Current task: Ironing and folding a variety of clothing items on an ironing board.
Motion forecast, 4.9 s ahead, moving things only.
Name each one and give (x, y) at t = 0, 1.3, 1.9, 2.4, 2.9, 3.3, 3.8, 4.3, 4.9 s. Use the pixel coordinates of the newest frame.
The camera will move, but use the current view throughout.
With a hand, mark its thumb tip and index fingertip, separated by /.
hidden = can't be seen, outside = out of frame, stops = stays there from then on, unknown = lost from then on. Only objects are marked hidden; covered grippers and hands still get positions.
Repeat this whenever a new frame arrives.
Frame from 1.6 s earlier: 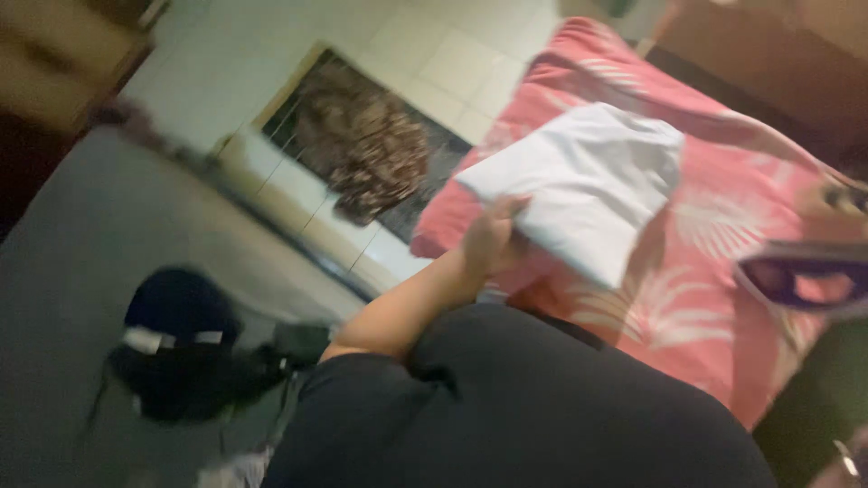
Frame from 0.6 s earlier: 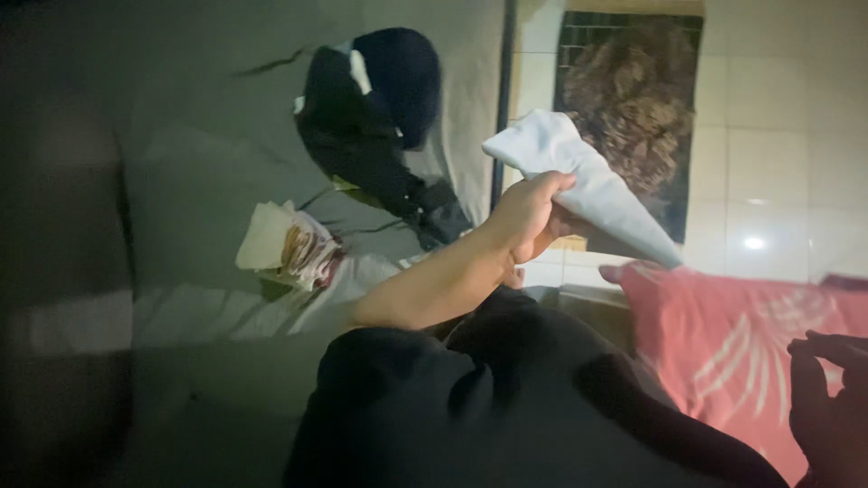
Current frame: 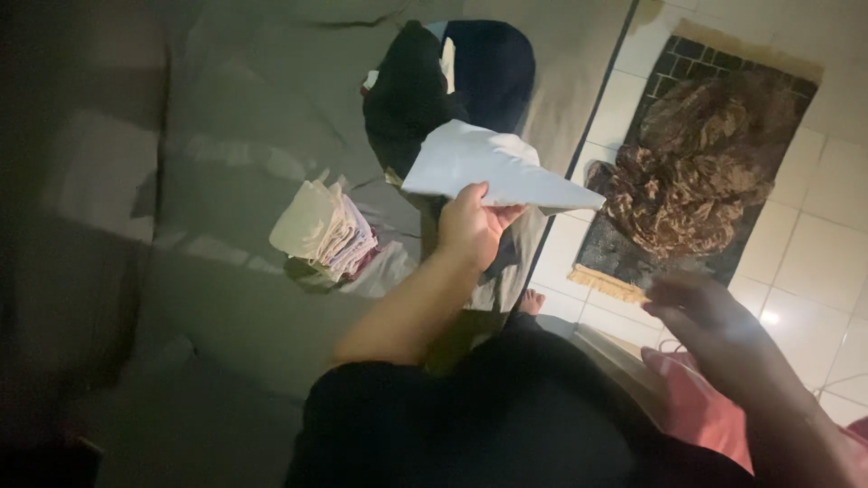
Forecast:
folded white garment: (488, 167) (227, 28) (227, 28) (227, 28) (227, 28) hidden hidden hidden hidden
dark polo shirt: (414, 102) (408, 106) (459, 123) (716, 358) outside outside outside outside (755, 456)
left hand: (482, 181)/(499, 172) (419, 166)/(414, 185) (497, 177)/(496, 181) (664, 346)/(697, 333) (691, 407)/(765, 343) (835, 315)/outside outside (807, 338)/(838, 315) (703, 299)/(676, 271)
right hand: (670, 315)/(663, 291) (528, 116)/(511, 113) (615, 208)/(595, 201) (760, 188)/(737, 178) outside outside outside outside outside

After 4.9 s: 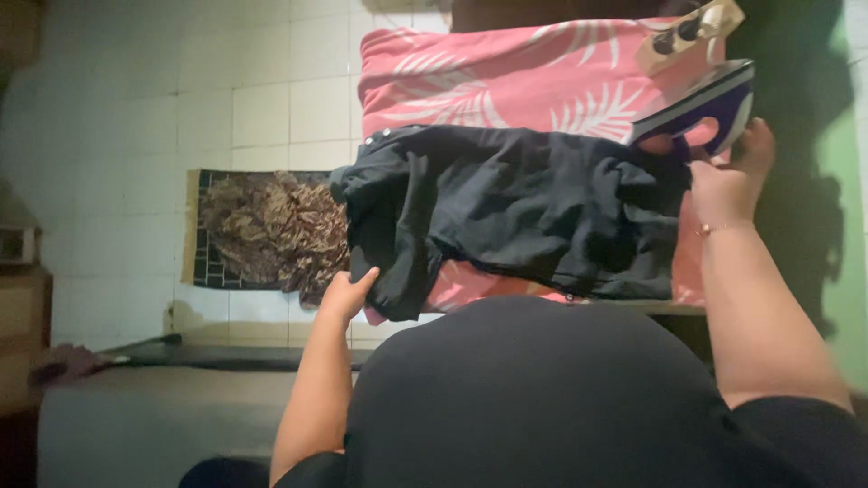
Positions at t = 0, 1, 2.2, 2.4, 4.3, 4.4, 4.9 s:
dark polo shirt: (515, 210) (520, 217) (526, 211) (531, 211) (540, 108) (538, 143) (536, 172)
purple and white iron: (703, 118) (764, 96) (759, 123) stops
left hand: (377, 272)/(363, 284) (372, 281)/(374, 285) (327, 244)/(344, 251) (352, 271)/(357, 274) (256, 239)/(270, 215) (309, 275)/(324, 260) (319, 326)/(334, 319)
right hand: (694, 149)/(746, 124) (755, 113)/(778, 102) (624, 275)/(630, 270) (628, 296)/(631, 283) (740, 180)/(730, 174) (705, 214)/(688, 203) (716, 271)/(716, 276)

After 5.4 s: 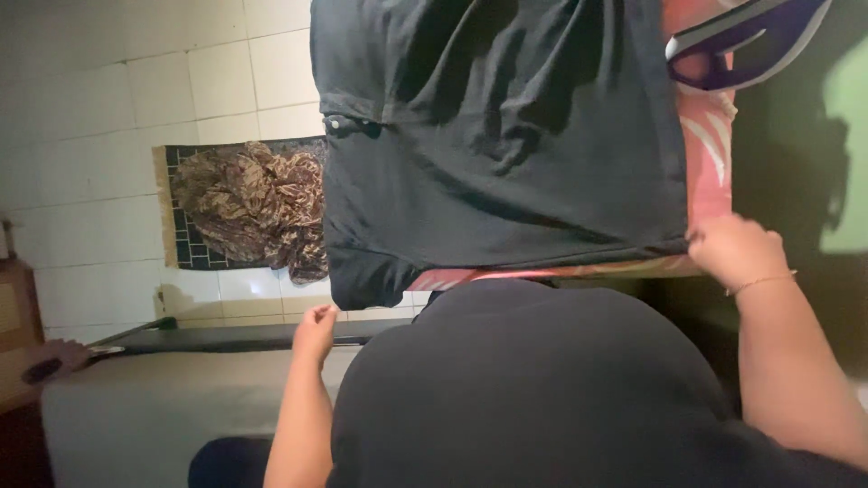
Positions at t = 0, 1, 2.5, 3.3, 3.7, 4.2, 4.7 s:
dark polo shirt: (502, 136) (495, 104) (488, 103) (500, 109) (500, 96) (494, 93) (503, 98)
purple and white iron: (746, 45) hidden outside outside (746, 102) (533, 161) (591, 149)
left hand: (336, 310)/(329, 309) (588, 232)/(577, 200) outside/(643, 1) (684, 244)/(695, 234) (535, 203)/(544, 192) (348, 233)/(340, 244) (347, 245)/(344, 253)

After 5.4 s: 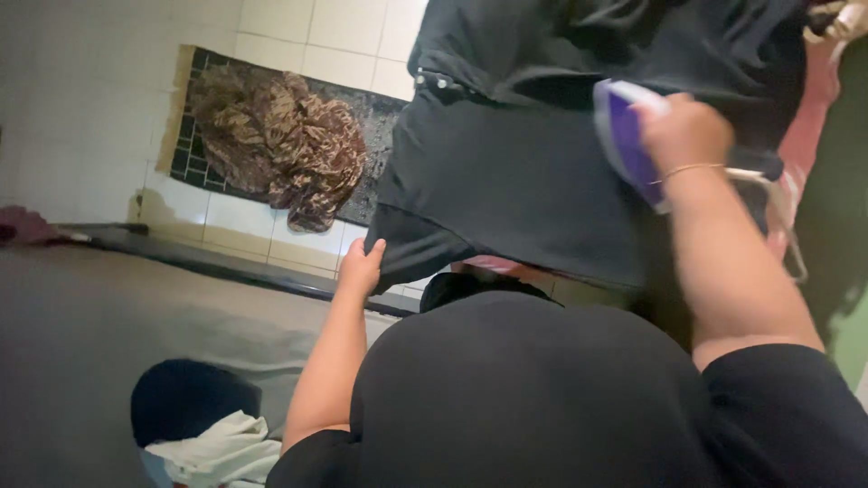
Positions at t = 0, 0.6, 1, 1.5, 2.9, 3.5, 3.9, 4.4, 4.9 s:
dark polo shirt: (570, 136) (565, 115) (569, 113) (595, 127) (594, 143) (578, 148) (574, 145) (569, 152) (608, 144)
purple and white iron: (635, 138) (453, 191) (458, 118) (601, 170) outside outside (865, 113) (856, 120) outside
left hand: (382, 241)/(372, 243) (363, 250)/(370, 253) (366, 258)/(372, 261) (369, 253)/(371, 260) (375, 228)/(373, 234) (360, 235)/(356, 241) (361, 236)/(358, 243) (358, 233)/(359, 237) (376, 204)/(378, 202)
right hand: (632, 108)/(665, 116) (432, 196)/(458, 180) (428, 101)/(459, 100) (602, 160)/(637, 161) outside outside (864, 138)/outside (830, 209)/outside (734, 244)/(748, 253)

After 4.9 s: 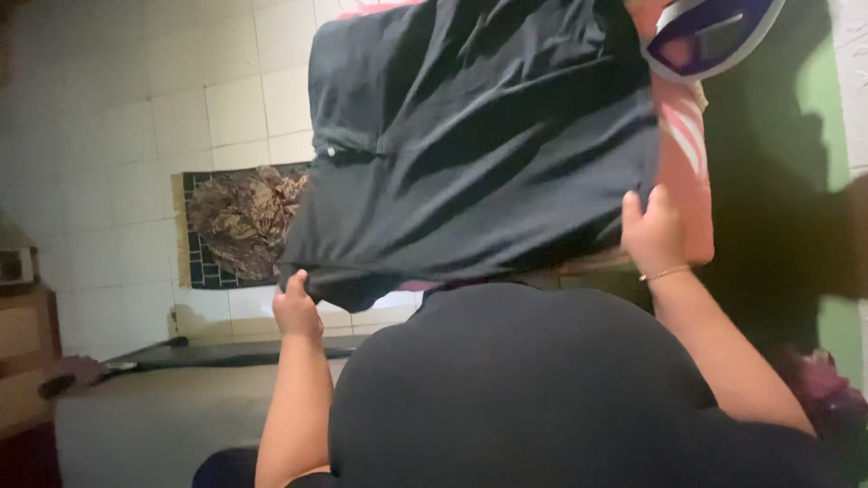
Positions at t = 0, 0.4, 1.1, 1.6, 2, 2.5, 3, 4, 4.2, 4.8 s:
dark polo shirt: (481, 149) (505, 177) (499, 158) (475, 176) (463, 174) (456, 164) (449, 155) stops
purple and white iron: (713, 35) (713, 35) (713, 35) (713, 35) (713, 35) (713, 35) (713, 35) (587, 131) (535, 190) (591, 64)
left hand: (300, 273)/(306, 269) (322, 322)/(322, 328) (315, 185)/(305, 182) (322, 69)/(304, 71) (295, 56)/(279, 48) unknown
right hand: (629, 198)/(649, 200) (697, 236)/(718, 246) (610, 158)/(626, 149) (645, 151)/(665, 151) (625, 127)/(641, 116) unknown

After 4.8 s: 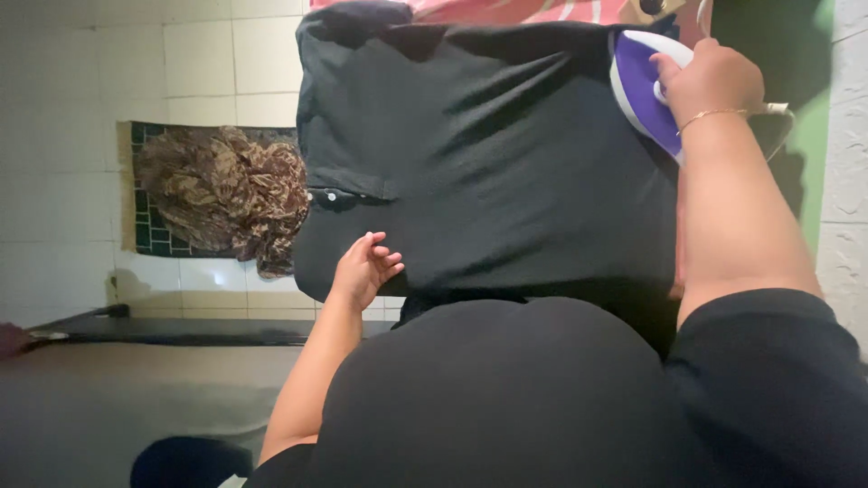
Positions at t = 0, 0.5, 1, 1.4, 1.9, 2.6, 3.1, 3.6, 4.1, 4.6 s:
dark polo shirt: (488, 169) (488, 169) (488, 169) (488, 169) (488, 169) (488, 169) (497, 172) (511, 190) (513, 201) (504, 201)
purple and white iron: (658, 89) (478, 193) (586, 58) (394, 140) (589, 122) (530, 217) (743, 203) (788, 127) (770, 82) (778, 75)
left hand: (367, 235)/(381, 236) (370, 235)/(387, 233) (365, 241)/(381, 237) (373, 243)/(390, 239) (368, 241)/(385, 237) (298, 282)/(298, 280) (339, 304)/(330, 305) (322, 345)/(332, 355) (307, 362)/(314, 361) (276, 382)/(277, 367)
right hand: (655, 62)/(698, 63) (468, 201)/(495, 185) (576, 26)/(606, 24) (377, 125)/(407, 114) (588, 97)/(618, 101) (529, 213)/(560, 205) (758, 184)/(774, 189) (805, 161)/(827, 127) (772, 113)/(794, 94) (771, 109)/(794, 88)

